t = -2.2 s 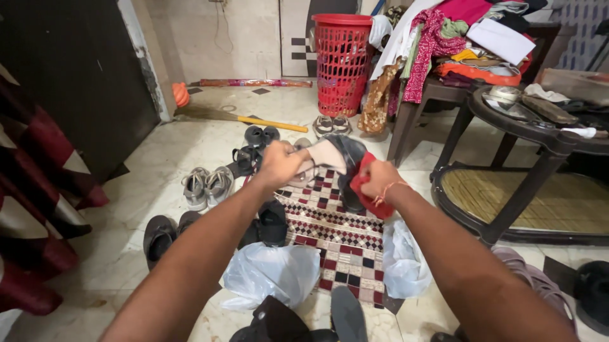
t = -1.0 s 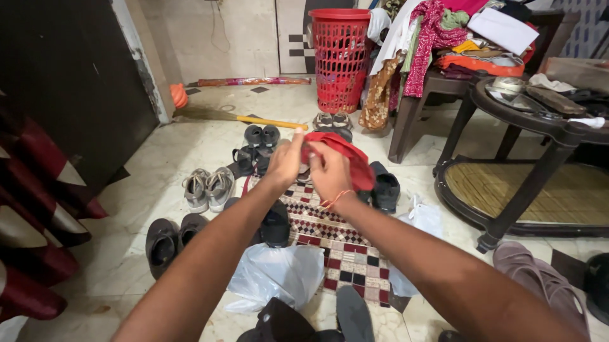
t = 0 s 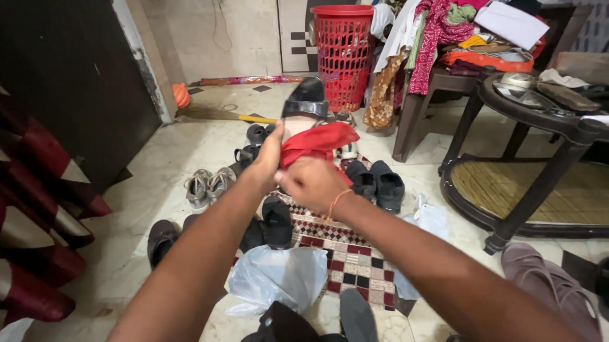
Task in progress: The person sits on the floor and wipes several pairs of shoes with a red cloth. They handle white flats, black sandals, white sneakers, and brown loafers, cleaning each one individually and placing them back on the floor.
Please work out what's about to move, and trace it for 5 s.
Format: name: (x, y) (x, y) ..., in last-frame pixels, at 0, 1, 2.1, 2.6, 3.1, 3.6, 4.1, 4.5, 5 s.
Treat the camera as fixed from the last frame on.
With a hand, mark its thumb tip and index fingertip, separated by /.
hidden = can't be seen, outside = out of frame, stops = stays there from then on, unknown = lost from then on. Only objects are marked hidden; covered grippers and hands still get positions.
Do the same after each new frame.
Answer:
black ankle-strap sandal: (303, 122) (317, 157) (328, 159) (336, 160) (318, 167) (307, 130) (292, 118) (297, 114) (241, 111)
red cloth: (317, 145) (353, 138) (355, 173) (373, 135) (356, 137) (322, 163) (316, 145) (323, 145) (343, 159)
left hand: (278, 119)/(305, 134) (313, 155)/(310, 165) (326, 159)/(316, 171) (333, 159)/(322, 167) (318, 158)/(314, 165) (308, 132)/(307, 144) (282, 118)/(298, 126) (292, 107)/(318, 124) (258, 105)/(248, 110)
right hand: (282, 174)/(290, 187) (332, 154)/(339, 121) (347, 162)/(357, 146) (363, 135)/(361, 121) (343, 165)/(327, 143) (324, 133)/(322, 138) (289, 171)/(287, 156) (294, 170)/(291, 153) (330, 137)/(328, 134)

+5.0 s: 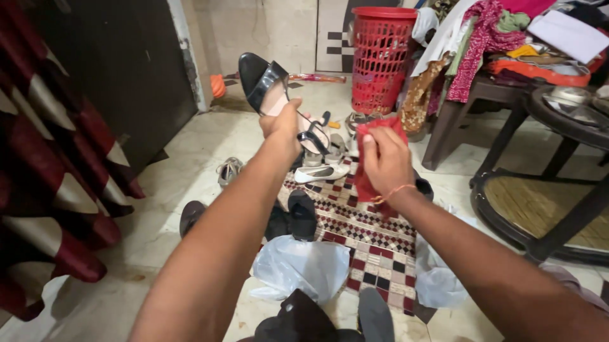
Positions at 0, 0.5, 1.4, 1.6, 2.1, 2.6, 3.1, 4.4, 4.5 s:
black ankle-strap sandal: (282, 105) (284, 113) (332, 169) (328, 148) (317, 127) (334, 150) (340, 165) (592, 192) outside
red cloth: (379, 160) (319, 194) (369, 113) (354, 134) (364, 158) (366, 228) (393, 228) (362, 239) (362, 239)
left hand: (299, 100)/(288, 104) (305, 110)/(291, 122) (341, 140)/(355, 157) (334, 135)/(349, 146) (326, 116)/(338, 126) (347, 147)/(340, 161) (346, 183)/(337, 167) (511, 202)/(480, 173) (542, 210)/(513, 177)
right hand: (368, 136)/(366, 133) (323, 146)/(322, 144) (343, 128)/(335, 104) (382, 110)/(375, 91) (326, 149)/(327, 144) (332, 164)/(343, 182) (384, 160)/(383, 167) (604, 182)/(586, 194) outside

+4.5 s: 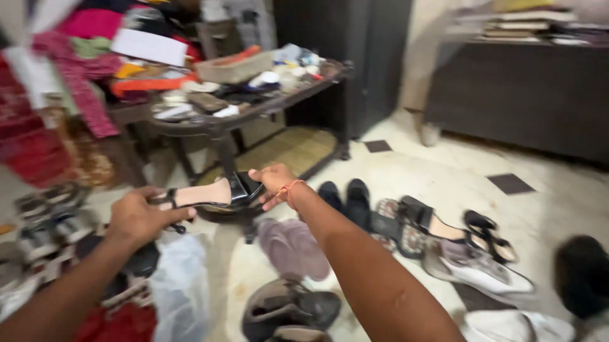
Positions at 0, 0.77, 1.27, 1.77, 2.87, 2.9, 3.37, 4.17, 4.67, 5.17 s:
black ankle-strap sandal: (207, 195) (405, 223) (415, 267) (404, 284) (378, 298) (378, 298) hidden hidden hidden hidden
red cloth: (119, 325) (119, 325) (119, 325) (119, 325) (119, 325) (119, 325) (119, 325) (119, 325) (119, 325) outside
left hand: (192, 218)/(162, 200) (374, 235)/(363, 208) (393, 269)/(384, 247) (366, 273)/(363, 247) outside outside outside outside outside outside
right hand: (252, 171)/(255, 179) (432, 217)/(431, 233) (446, 279)/(447, 281) (446, 304)/(443, 295) (124, 294)/(117, 294) (110, 299)/(102, 300) outside outside outside outside

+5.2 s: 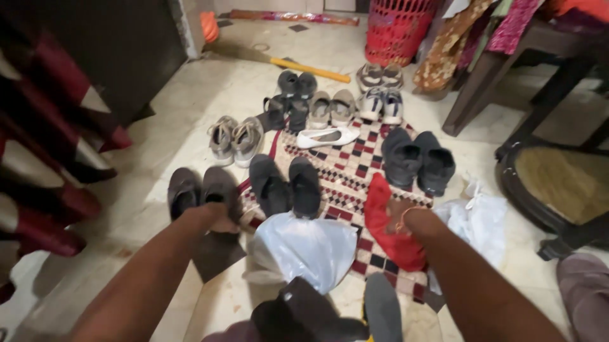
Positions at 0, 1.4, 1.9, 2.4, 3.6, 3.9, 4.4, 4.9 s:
red cloth: (393, 228) (348, 177) (391, 105) (390, 99) (325, 73) (375, 73) (391, 71) (234, 19)
brown leather lace-up shoe: (221, 195) (239, 137) (311, 95) (340, 75) (261, 92) (296, 84) (311, 92) (237, 79)
left hand: (238, 233)/(224, 223) (249, 143)/(243, 151) (320, 144)/(315, 137) (325, 87)/(330, 83) (266, 132)/(273, 126) (302, 120)/(315, 97) (335, 111)/(334, 90) (297, 115)/(303, 80)
right hand: (390, 233)/(391, 212) (358, 163)/(364, 166) (385, 64)/(403, 58) (399, 68)/(412, 81) (326, 91)/(333, 71) (389, 62)/(362, 65) (389, 55)/(390, 52) (254, 72)/(259, 42)

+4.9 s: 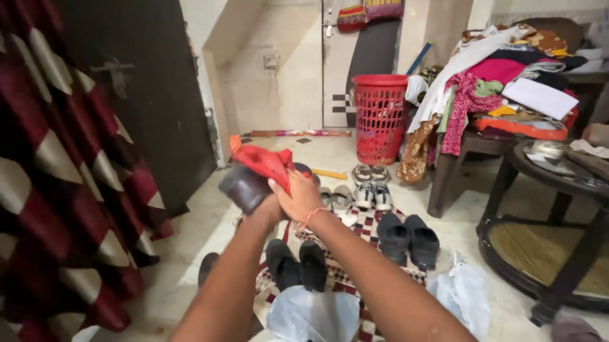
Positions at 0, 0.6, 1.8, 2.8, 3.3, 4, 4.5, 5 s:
red cloth: (265, 162) (327, 192) (273, 199) (327, 181) (314, 178) (334, 165) (332, 167) (414, 185)
brown leather lace-up shoe: (259, 186) (284, 205) (312, 203) (295, 208) (286, 207) (299, 197) (297, 182) (280, 188)
left hand: (298, 207)/(301, 185) (306, 213)/(303, 195) (317, 224)/(319, 213) (302, 209)/(301, 211) (303, 199)/(309, 204) (311, 191)/(317, 192) (301, 180)/(302, 186) (278, 190)/(280, 188)
right hand: (273, 184)/(276, 169) (327, 196)/(328, 185) (275, 220)/(263, 200) (316, 178)/(328, 162) (308, 182)/(323, 174) (330, 171)/(344, 159) (322, 206)/(325, 196) (426, 197)/(442, 194)

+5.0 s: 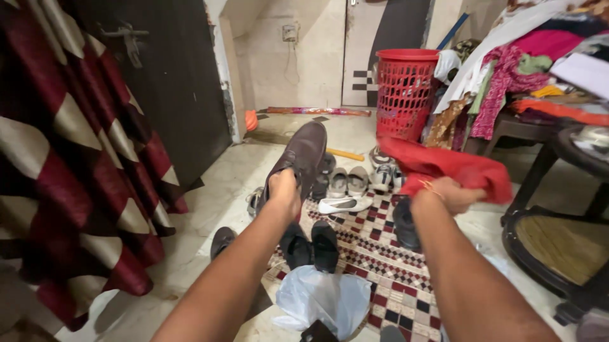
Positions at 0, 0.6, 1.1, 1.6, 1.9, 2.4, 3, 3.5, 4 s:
red cloth: (445, 169) (322, 202) (316, 207) (314, 171) (304, 176) (316, 156) (354, 164) (334, 253) (329, 197)
brown leather lace-up shoe: (297, 166) (308, 159) (308, 143) (351, 182) (360, 173) (302, 181) (323, 188) (281, 185) (271, 183)
left hand: (294, 169)/(297, 166) (303, 163)/(306, 164) (302, 150)/(306, 142) (340, 183)/(345, 174) (328, 184)/(335, 169) (334, 188)/(334, 183) (327, 193)/(331, 188) (289, 178)/(285, 179) (274, 174)/(275, 177)
right hand: (458, 183)/(477, 180) (330, 185)/(324, 193) (330, 179)/(324, 181) (285, 190)/(282, 180) (296, 193)/(284, 177) (342, 169)/(346, 154) (380, 164)/(390, 161) (319, 224)/(316, 231) (343, 175)/(334, 176)

